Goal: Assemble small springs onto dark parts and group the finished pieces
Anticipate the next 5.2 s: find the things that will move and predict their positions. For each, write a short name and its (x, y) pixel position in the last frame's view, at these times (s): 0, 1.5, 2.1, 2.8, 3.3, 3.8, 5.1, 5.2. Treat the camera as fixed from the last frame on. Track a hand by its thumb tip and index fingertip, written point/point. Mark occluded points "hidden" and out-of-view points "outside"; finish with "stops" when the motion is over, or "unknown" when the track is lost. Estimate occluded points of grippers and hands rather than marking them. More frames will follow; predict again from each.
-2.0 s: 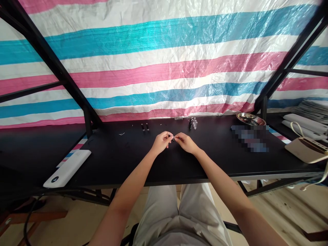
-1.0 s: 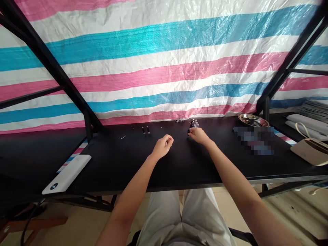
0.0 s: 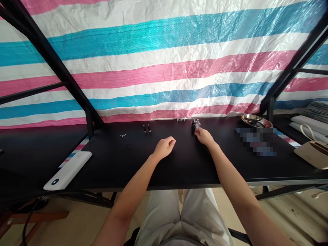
small black cylindrical part: (149, 128) (151, 125) (172, 135) (172, 138) (172, 136) (173, 137) (174, 140) (174, 140)
small clear cap: (150, 132) hidden (177, 134) (177, 137) (177, 136) (178, 137) hidden hidden
left hand: (175, 142)/(175, 144) (154, 126)/(155, 124) (170, 134)/(170, 133) (175, 140)/(173, 138) (172, 138)/(172, 137) (168, 134)/(170, 141) (175, 142)/(175, 139) (176, 143)/(176, 139)
right hand: (196, 134)/(196, 133) (204, 125)/(203, 123) (180, 134)/(178, 140) (182, 134)/(184, 140) (181, 134)/(183, 141) (181, 136)/(181, 141) (178, 142)/(175, 141) (178, 143)/(175, 142)

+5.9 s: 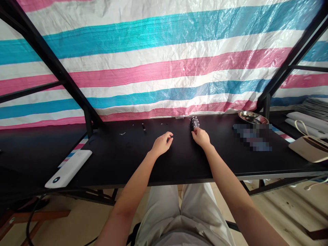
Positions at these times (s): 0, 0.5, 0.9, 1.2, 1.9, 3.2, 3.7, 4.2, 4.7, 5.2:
small black cylindrical part: (144, 126) (144, 126) (144, 126) (144, 126) (144, 126) (171, 134) (169, 134) (168, 133) (170, 135) (171, 138)
small clear cap: (145, 130) (145, 130) (145, 130) (145, 130) hidden (175, 134) (177, 134) (177, 133) (174, 134) (173, 135)
left hand: (172, 140)/(173, 137) (171, 139)/(173, 136) (172, 140)/(173, 137) (171, 140)/(173, 136) (154, 134)/(150, 134) (173, 136)/(172, 134) (171, 135)/(171, 133) (170, 134)/(169, 133) (173, 138)/(172, 136) (173, 138)/(173, 135)
right hand: (193, 132)/(193, 133) (194, 134)/(195, 133) (197, 132)/(198, 133) (196, 134)/(198, 133) (197, 132)/(203, 127) (178, 134)/(178, 136) (178, 133)/(179, 137) (180, 133)/(180, 135) (178, 135)/(177, 136) (174, 141)/(173, 141)

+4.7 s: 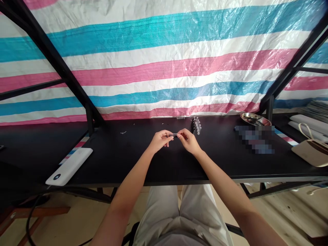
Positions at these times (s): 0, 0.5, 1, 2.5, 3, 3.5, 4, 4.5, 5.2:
small black cylindrical part: (171, 135) (172, 138) (174, 139) (196, 136) (197, 136) (194, 136) (197, 134) (193, 134) (192, 135)
small clear cap: (175, 135) (174, 135) hidden hidden (199, 134) stops
left hand: (173, 138)/(173, 136) (174, 138)/(173, 135) (173, 137)/(174, 136) (171, 139)/(173, 138) (171, 140)/(174, 139) (193, 138)/(193, 136) (196, 138)/(194, 137) (192, 140)/(191, 139) (194, 137)/(193, 136)
right hand: (178, 135)/(178, 136) (175, 141)/(174, 141) (175, 143)/(176, 146) (196, 137)/(197, 137) (199, 137)/(199, 137) (200, 139)/(201, 137) (206, 132)/(206, 129) (203, 132)/(204, 133) (202, 134)/(203, 133)

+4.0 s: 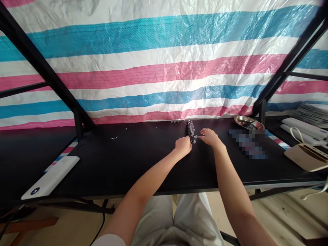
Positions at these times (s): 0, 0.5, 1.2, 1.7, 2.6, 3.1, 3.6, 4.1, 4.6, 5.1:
small black cylindrical part: (191, 140) (187, 140) (186, 141) (187, 141) (186, 142) (188, 139) (171, 141) (168, 141) (172, 142) (177, 144)
small clear cap: (196, 137) (197, 136) (197, 137) (196, 137) (191, 141) (191, 141) (196, 144) stops
small clear cap: (195, 141) (195, 141) (195, 141) (195, 141) (195, 141) (195, 141) (195, 141) (194, 135) (187, 137) (184, 140)
left hand: (190, 144)/(188, 142) (186, 146)/(185, 145) (188, 143)/(187, 142) (189, 145)/(186, 142) (189, 147)/(186, 142) (190, 141)/(189, 138) (173, 143)/(172, 142) (169, 141)/(168, 140) (173, 145)/(170, 143) (176, 146)/(173, 145)
right hand: (200, 137)/(201, 134) (198, 137)/(199, 138) (197, 139)/(198, 138) (196, 141)/(196, 139) (197, 141)/(199, 143) (197, 146)/(197, 146) (198, 146)/(198, 146) (194, 134)/(194, 135) (192, 134)/(192, 135) (190, 136)/(189, 137)

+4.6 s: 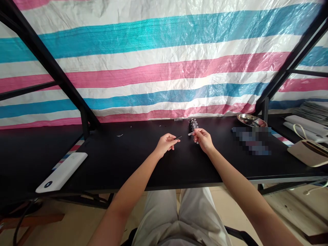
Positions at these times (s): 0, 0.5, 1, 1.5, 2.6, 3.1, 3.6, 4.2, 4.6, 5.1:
small black cylindrical part: (177, 138) (181, 140) (181, 139) (182, 138) (179, 140) (173, 135) (148, 127) stops
small clear cap: (191, 134) (189, 136) (187, 136) (188, 137) (184, 140) hidden hidden hidden (149, 131) (149, 131)
left hand: (178, 141)/(175, 139) (181, 142)/(177, 141) (181, 140)/(177, 141) (180, 139)/(177, 140) (183, 141)/(180, 140) (178, 138)/(176, 136) (150, 131)/(149, 131) (150, 132)/(149, 133) (153, 139)/(148, 141) (188, 138)/(192, 129)
right hand: (196, 130)/(195, 131) (194, 132)/(193, 133) (191, 134)/(191, 135) (190, 135)/(190, 136) (186, 139)/(186, 141) (187, 138)/(187, 140) (199, 132)/(199, 133) (205, 139)/(200, 136) (203, 140)/(199, 138) (203, 141)/(200, 139)

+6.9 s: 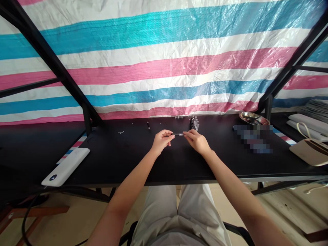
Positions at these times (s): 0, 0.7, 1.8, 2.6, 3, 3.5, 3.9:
small black cylindrical part: (174, 134) (177, 139) (154, 125) stops
small clear cap: (180, 134) (180, 138) hidden (153, 128) stops
left hand: (175, 136)/(173, 134) (177, 139)/(174, 139) (141, 130)/(141, 130) (145, 130)/(145, 130) (169, 136)/(171, 132) (190, 133)/(193, 125) (186, 129)/(186, 126)
right hand: (186, 137)/(183, 133) (181, 142)/(179, 135) (152, 127)/(154, 127) (155, 130)/(156, 128) (196, 119)/(196, 118) (197, 132)/(200, 129) (195, 130)/(197, 130)

